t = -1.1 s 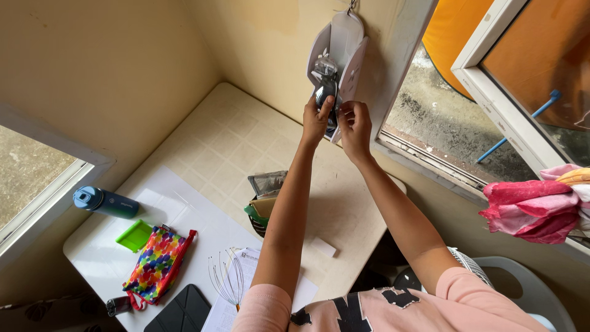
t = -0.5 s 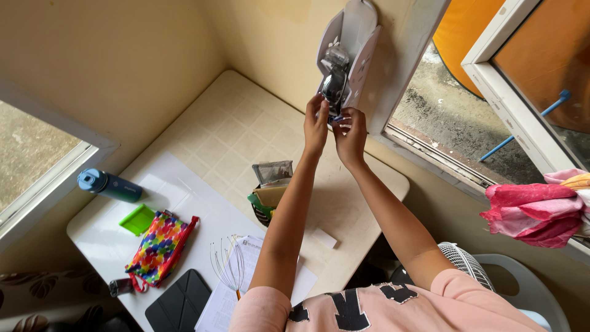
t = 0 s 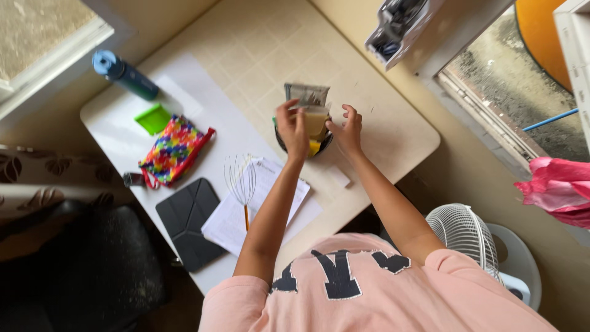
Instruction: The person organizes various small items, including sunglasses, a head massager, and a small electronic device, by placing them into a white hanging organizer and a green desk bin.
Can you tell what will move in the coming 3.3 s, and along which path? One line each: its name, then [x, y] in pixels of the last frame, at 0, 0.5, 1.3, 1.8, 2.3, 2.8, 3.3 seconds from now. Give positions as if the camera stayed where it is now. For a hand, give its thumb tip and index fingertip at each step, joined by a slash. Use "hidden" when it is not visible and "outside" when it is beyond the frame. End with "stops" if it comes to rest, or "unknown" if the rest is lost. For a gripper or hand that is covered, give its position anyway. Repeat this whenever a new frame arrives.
dark woven basket with pouches: [308, 124] [310, 127] [396, 104] stops
small white rectangular device: [339, 177] [339, 177] [339, 177] [314, 176] [289, 176] [230, 207] [261, 193]
wire head massager with orange handle: [242, 187] [242, 187] [242, 187] [242, 187] [242, 187] [241, 185] [273, 170]
left hand: [305, 111]/[302, 101] [297, 150]/[285, 137] [370, 115]/[363, 102] [335, 167]/[331, 159] [300, 173]/[301, 177] [245, 198]/[226, 202] [275, 192]/[269, 187]
right hand: [330, 122]/[344, 108] [323, 150]/[319, 140] [393, 127]/[397, 122] [336, 184]/[337, 169] [300, 181]/[298, 168] [256, 190]/[259, 181] [272, 181]/[284, 166]

